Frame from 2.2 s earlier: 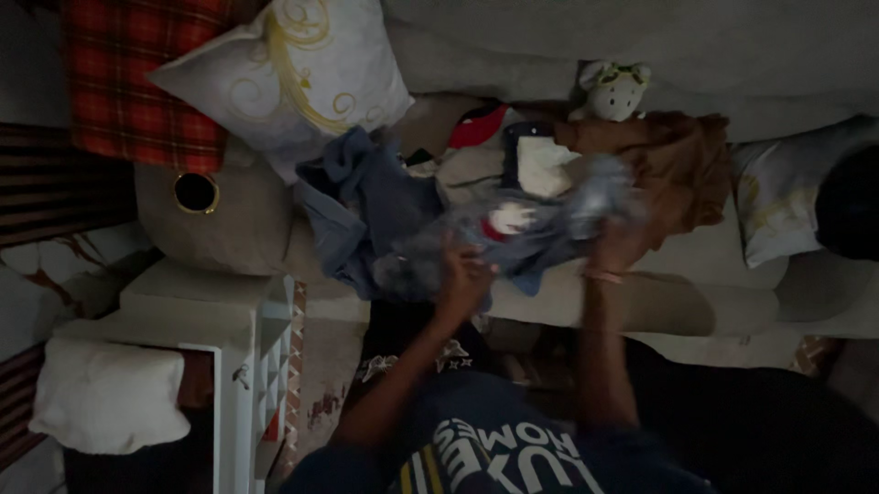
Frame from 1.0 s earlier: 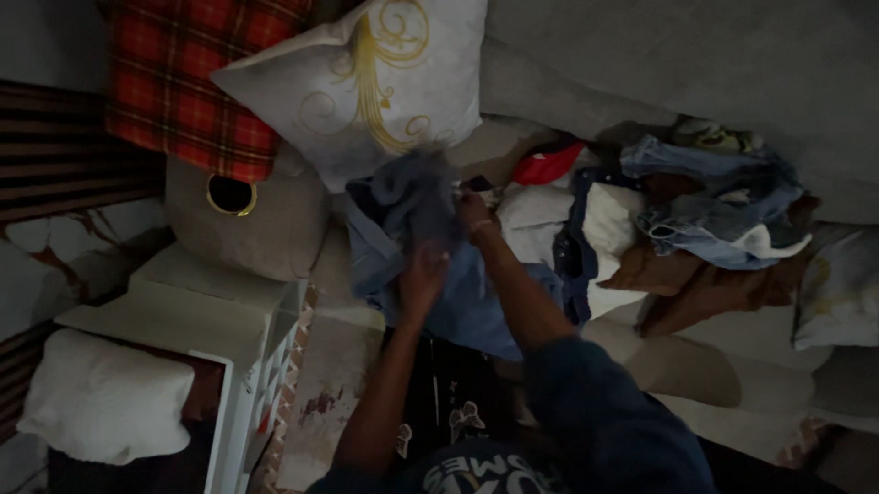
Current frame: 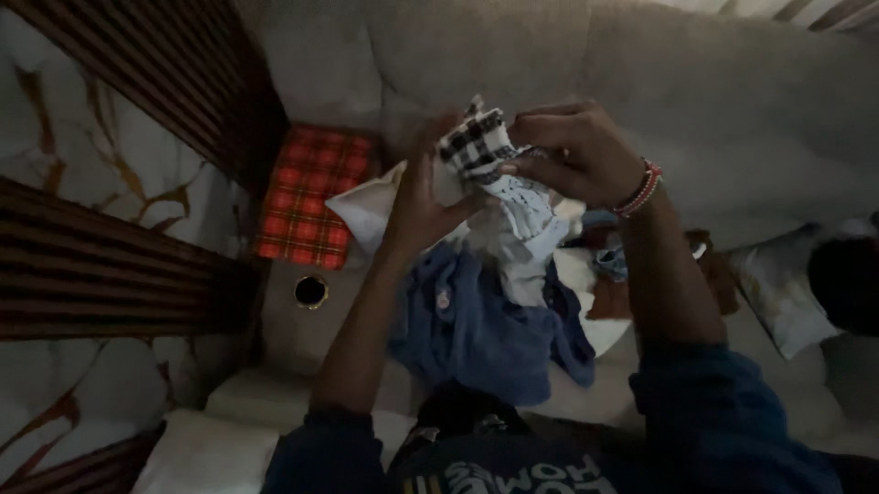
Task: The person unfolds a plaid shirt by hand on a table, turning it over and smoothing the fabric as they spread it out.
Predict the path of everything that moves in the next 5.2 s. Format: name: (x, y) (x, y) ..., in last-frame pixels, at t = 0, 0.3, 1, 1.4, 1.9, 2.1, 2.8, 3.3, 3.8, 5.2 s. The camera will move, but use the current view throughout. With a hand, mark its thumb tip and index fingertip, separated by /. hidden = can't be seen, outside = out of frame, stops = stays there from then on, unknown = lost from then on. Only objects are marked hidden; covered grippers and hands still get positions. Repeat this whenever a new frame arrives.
black and white plaid shirt: (505, 185) (447, 250) (350, 446) outside outside outside outside outside outside outside
left hand: (493, 190)/(452, 116) (417, 204)/(378, 179) (320, 449)/(295, 438) outside outside outside outside outside outside outside
right hand: (508, 174)/(513, 155) (466, 153)/(473, 135) (404, 486)/(389, 488) outside outside outside outside outside outside outside

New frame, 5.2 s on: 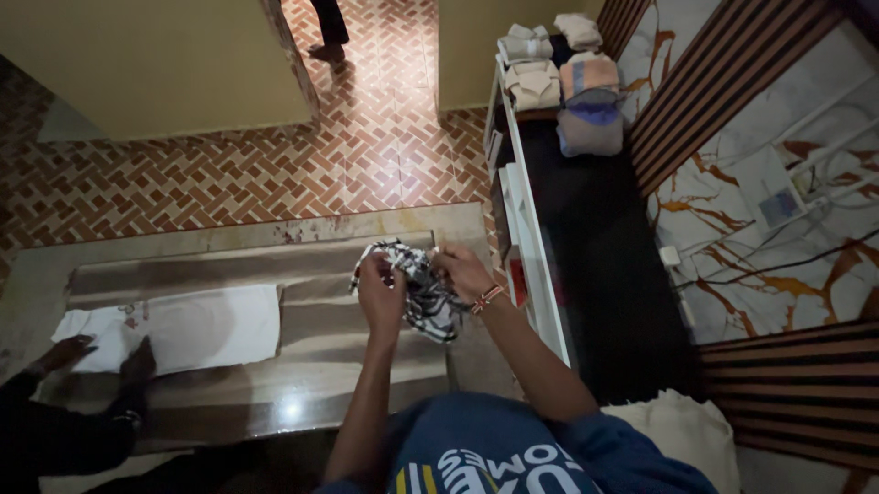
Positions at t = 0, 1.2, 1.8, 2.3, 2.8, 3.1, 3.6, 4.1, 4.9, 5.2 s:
black and white plaid shirt: (419, 288) (401, 318) (372, 312) (381, 316) (393, 311) (371, 299) (381, 308) (391, 305) (372, 316) (370, 317)
left hand: (402, 270)/(385, 255) (388, 267)/(391, 273) (382, 273)/(385, 277) (371, 280)/(371, 266) (388, 278)/(376, 259) (388, 258)/(377, 244) (371, 254)/(357, 245) (380, 280)/(387, 243) (380, 259)/(370, 249) (390, 270)/(376, 260)
right hand: (432, 255)/(433, 263) (404, 284)/(416, 288) (394, 292)/(404, 290) (418, 266)/(418, 276) (425, 267)/(430, 272) (387, 269)/(395, 261) (396, 275)/(405, 269) (409, 255)/(410, 261) (399, 280)/(394, 265) (408, 288)/(408, 286)

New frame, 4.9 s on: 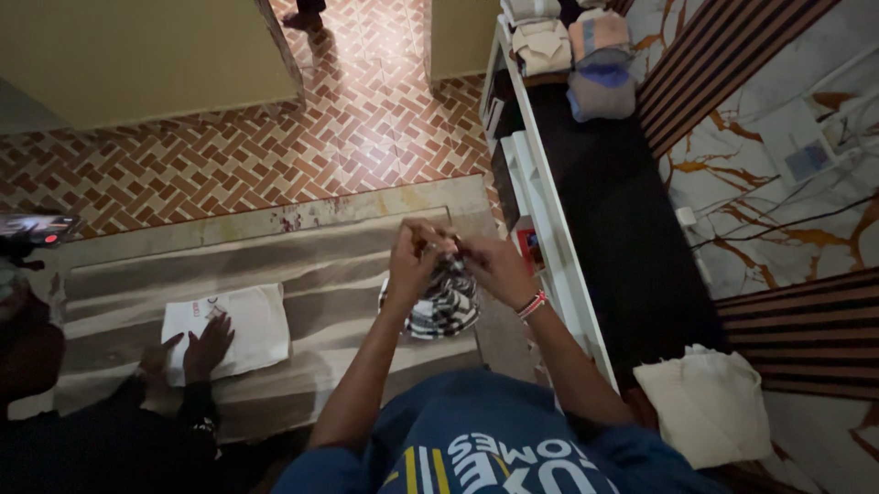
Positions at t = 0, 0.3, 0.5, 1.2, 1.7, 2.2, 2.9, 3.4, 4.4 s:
black and white plaid shirt: (439, 299) (432, 301) (430, 308) (443, 332) (448, 296) (440, 301) (429, 304) (422, 302) (418, 332)
left hand: (442, 240)/(430, 230) (452, 251)/(436, 242) (455, 257)/(440, 249) (473, 288)/(461, 283) (450, 298)/(446, 258) (426, 276)/(421, 268) (413, 263)/(405, 247) (409, 268)/(395, 259) (414, 278)/(401, 271)
right hand: (465, 261)/(458, 246) (467, 268)/(466, 266) (466, 274)/(464, 277) (487, 308)/(479, 297) (471, 264)/(467, 253) (515, 274)/(498, 266) (435, 273)/(433, 260) (436, 261)/(439, 263) (416, 302)/(415, 289)

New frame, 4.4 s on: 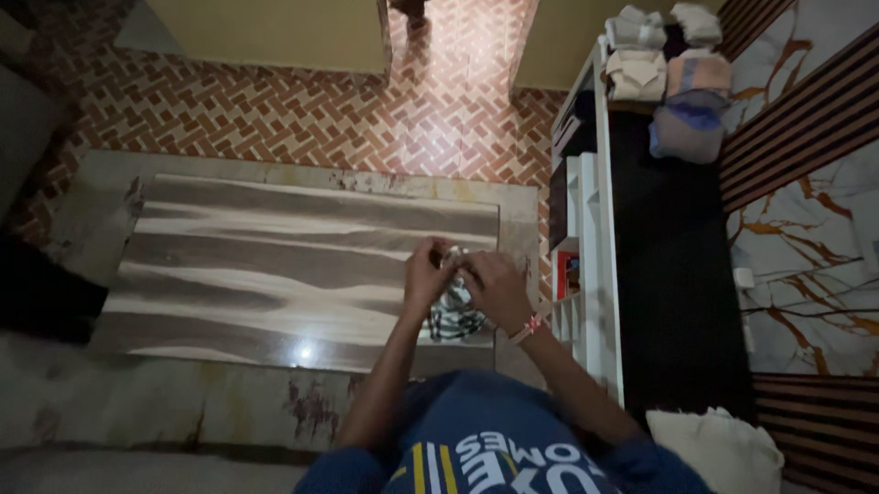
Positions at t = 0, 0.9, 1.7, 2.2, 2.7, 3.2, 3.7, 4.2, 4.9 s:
black and white plaid shirt: (453, 305) (460, 318) (478, 297) (453, 300) (458, 283) (473, 274) (473, 272) (455, 280) (466, 277)
left hand: (461, 256)/(450, 247) (488, 277)/(482, 264) (464, 283)/(466, 272) (472, 246)/(473, 233) (450, 240)/(450, 219) (456, 247)/(459, 228) (470, 243)/(465, 211) (459, 232)/(463, 229) (461, 231)/(463, 226)
right hand: (461, 274)/(463, 262) (483, 290)/(472, 284) (512, 248)/(522, 237) (465, 266)/(474, 242) (465, 266)/(468, 254) (500, 217)/(505, 211) (484, 229)/(492, 222) (452, 268)/(459, 254) (477, 280)/(474, 269)

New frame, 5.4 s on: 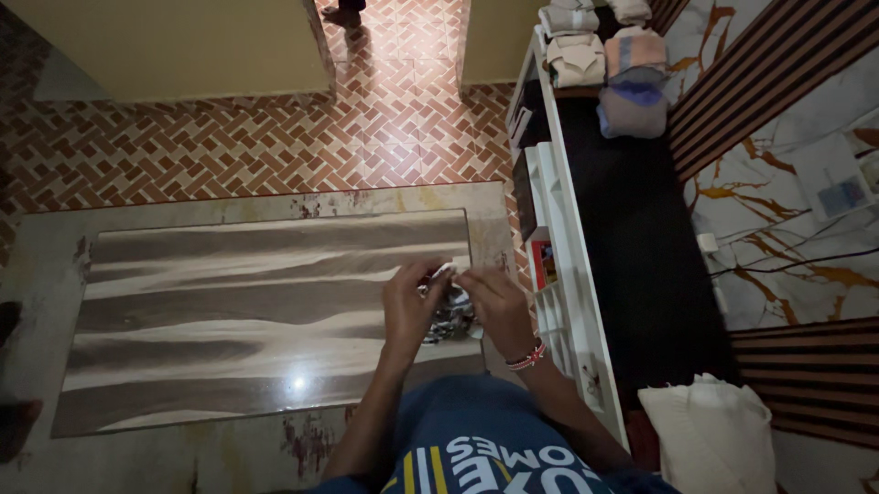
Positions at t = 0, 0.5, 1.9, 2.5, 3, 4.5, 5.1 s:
black and white plaid shirt: (450, 307) (458, 316) (450, 316) (437, 261) (456, 262) (426, 313) (428, 286)
left hand: (446, 273)/(444, 258) (462, 285)/(463, 274) (446, 273)/(420, 247) (453, 224)/(449, 220) (408, 320)/(403, 271) (486, 337)/(504, 327) (456, 304)/(404, 240)
right hand: (468, 289)/(460, 277) (475, 296)/(481, 291) (470, 286)/(472, 276) (452, 288)/(474, 247) (508, 210)/(493, 193) (443, 268)/(426, 260) (451, 236)/(452, 204)

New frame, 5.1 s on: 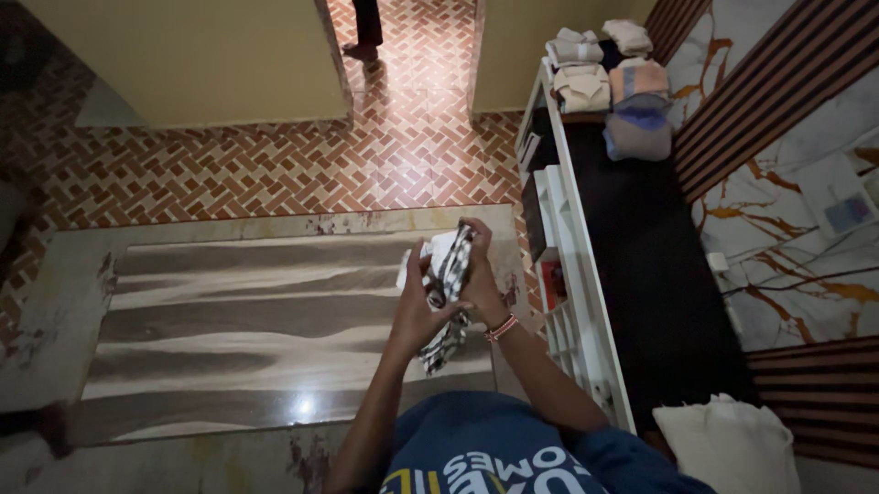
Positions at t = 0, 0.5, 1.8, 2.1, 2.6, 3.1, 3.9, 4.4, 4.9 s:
black and white plaid shirt: (442, 291) (433, 297) (453, 290) (433, 292) (437, 287) (449, 324) (450, 299) (447, 298) (467, 314)
left hand: (469, 309)/(420, 247) (403, 260)/(407, 249) (432, 272)/(436, 260) (438, 277)/(446, 262) (463, 295)/(468, 289) (437, 295)/(432, 305) (444, 290)/(441, 284) (439, 288)/(439, 280) (448, 297)/(446, 287)
right hand: (465, 243)/(465, 214) (453, 272)/(473, 255) (478, 262)/(488, 244) (462, 284)/(457, 276) (457, 284)/(450, 282) (467, 301)/(468, 300) (453, 313)/(456, 303) (461, 305)/(466, 307) (467, 300)/(473, 295)

